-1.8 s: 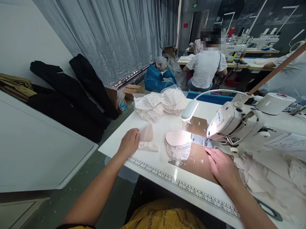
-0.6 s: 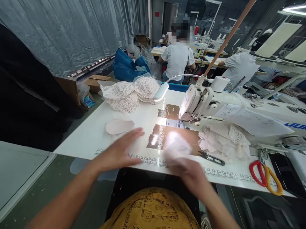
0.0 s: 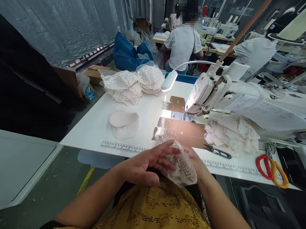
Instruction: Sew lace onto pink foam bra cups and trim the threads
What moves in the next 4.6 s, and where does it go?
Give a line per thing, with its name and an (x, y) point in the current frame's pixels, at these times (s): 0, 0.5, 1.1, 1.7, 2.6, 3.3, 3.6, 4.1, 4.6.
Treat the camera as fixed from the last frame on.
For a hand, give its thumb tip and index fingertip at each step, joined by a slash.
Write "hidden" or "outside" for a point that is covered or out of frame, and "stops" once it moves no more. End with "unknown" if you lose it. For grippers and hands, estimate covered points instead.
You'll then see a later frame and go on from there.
pink foam bra cup with white lace: (180, 164) (174, 160) (168, 157) (163, 152) (169, 152) (173, 147) (163, 153) (163, 152) (166, 152)
left hand: (159, 183)/(175, 142) (165, 159)/(163, 130) (161, 145)/(165, 141) (154, 137)/(162, 141) (161, 153)/(163, 154) (146, 134)/(149, 142) (165, 157)/(167, 144) (169, 146)/(169, 144) (173, 140)/(173, 144)
right hand: (172, 154)/(169, 156) (172, 160)/(171, 154) (176, 146)/(180, 142) (171, 157)/(167, 150) (181, 144)/(183, 149) (183, 142)/(185, 143) (169, 150)/(169, 151) (172, 141)/(174, 146) (175, 138)/(175, 142)

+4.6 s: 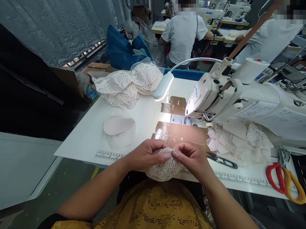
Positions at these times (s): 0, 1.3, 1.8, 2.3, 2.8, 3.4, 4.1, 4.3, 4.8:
pink foam bra cup with white lace: (164, 165) (170, 120) (173, 119) (173, 117) (172, 129) (167, 138) (168, 138) (174, 142) (174, 144)
left hand: (170, 156)/(171, 159) (186, 133)/(182, 137) (183, 126)/(186, 125) (179, 123)/(184, 119) (171, 135)/(180, 134) (171, 129)/(168, 126) (169, 122)/(168, 122) (178, 139)/(180, 135) (181, 133)/(184, 126)
right hand: (172, 153)/(172, 156) (190, 135)/(184, 137) (190, 133)/(182, 126) (192, 135)/(182, 127) (192, 134)/(183, 128) (185, 135)/(180, 135) (187, 136)/(180, 137) (193, 137)/(186, 138) (191, 134)/(184, 131)

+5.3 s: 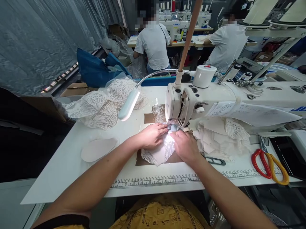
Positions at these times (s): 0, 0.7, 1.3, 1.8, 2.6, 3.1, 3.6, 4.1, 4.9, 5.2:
pink foam bra cup with white lace: (159, 151) (161, 141) (155, 141) (157, 140) (156, 138) (158, 139) (158, 139) (158, 138) (154, 127) (153, 125)
left hand: (163, 140)/(169, 131) (162, 143)/(160, 146) (163, 148)/(168, 147) (163, 148)/(170, 147) (165, 148)/(171, 146) (161, 147)/(169, 139) (161, 147)/(169, 139) (162, 144)/(169, 136) (161, 136)/(168, 129) (163, 135)/(170, 134)
right hand: (178, 140)/(171, 137) (180, 139)/(173, 139) (180, 151)/(172, 150) (181, 152)/(171, 148) (181, 150)/(171, 147) (180, 150)/(172, 147) (181, 150)/(172, 147) (179, 149)/(171, 146) (179, 141)/(171, 137) (177, 140)/(170, 134)

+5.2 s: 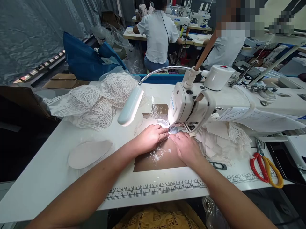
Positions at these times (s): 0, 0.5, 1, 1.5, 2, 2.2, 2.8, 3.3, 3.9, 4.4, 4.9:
pink foam bra cup with white lace: (153, 127) (154, 126) (158, 148) (159, 148) (158, 148) (159, 148) (159, 147) (159, 140) (158, 131) (156, 128) (156, 127)
left hand: (164, 137)/(170, 136) (161, 133)/(169, 130) (162, 139)/(164, 136) (167, 140)/(170, 135) (167, 141)/(170, 138) (167, 144)/(170, 139) (167, 144)/(170, 139) (167, 142)/(170, 136) (166, 139)/(171, 134) (165, 142)/(168, 133) (163, 143)/(170, 140)

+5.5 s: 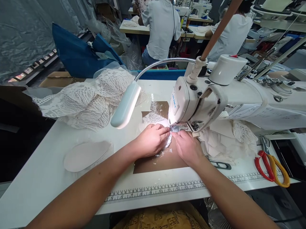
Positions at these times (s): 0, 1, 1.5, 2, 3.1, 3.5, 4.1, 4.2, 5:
pink foam bra cup with white lace: (157, 126) (158, 126) (157, 126) (157, 125) (157, 124) (157, 124) (156, 123) (156, 123) (152, 120)
left hand: (167, 140)/(171, 135) (168, 142)/(167, 142) (169, 140)/(165, 141) (168, 139)/(166, 139) (169, 139)/(170, 135) (167, 140)/(169, 133) (168, 140)/(169, 138) (168, 139)/(169, 136) (157, 127)/(160, 122)
right hand: (179, 139)/(171, 133) (181, 140)/(173, 136) (181, 142)/(172, 138) (182, 143)/(172, 140) (179, 140)/(171, 132) (179, 141)/(170, 138) stops

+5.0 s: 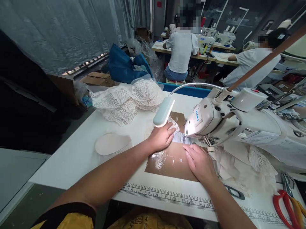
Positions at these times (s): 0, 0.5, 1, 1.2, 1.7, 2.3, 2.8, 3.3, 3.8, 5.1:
pink foam bra cup with white lace: (168, 127) (162, 123) stops
pink foam bra cup with white lace: hidden hidden (151, 197) (181, 171) (182, 164) (181, 164) (174, 161) (174, 156) (173, 155) (172, 151)
left hand: (173, 134)/(176, 130) (138, 135)/(133, 129) (159, 173)/(155, 169) (178, 158)/(180, 155) (177, 147)/(180, 145) (182, 157)/(184, 149) (178, 151)/(184, 142) (180, 154)/(184, 149) (180, 154)/(183, 150) (178, 148)/(185, 148)
right hand: (190, 152)/(183, 147) (188, 155)/(183, 149) (192, 153)/(186, 148) (192, 156)/(189, 159) (189, 156)/(186, 157) (188, 154)/(185, 147) (186, 152)/(185, 145) (193, 151)/(186, 144) (192, 153)/(184, 149) (191, 153)/(183, 147)

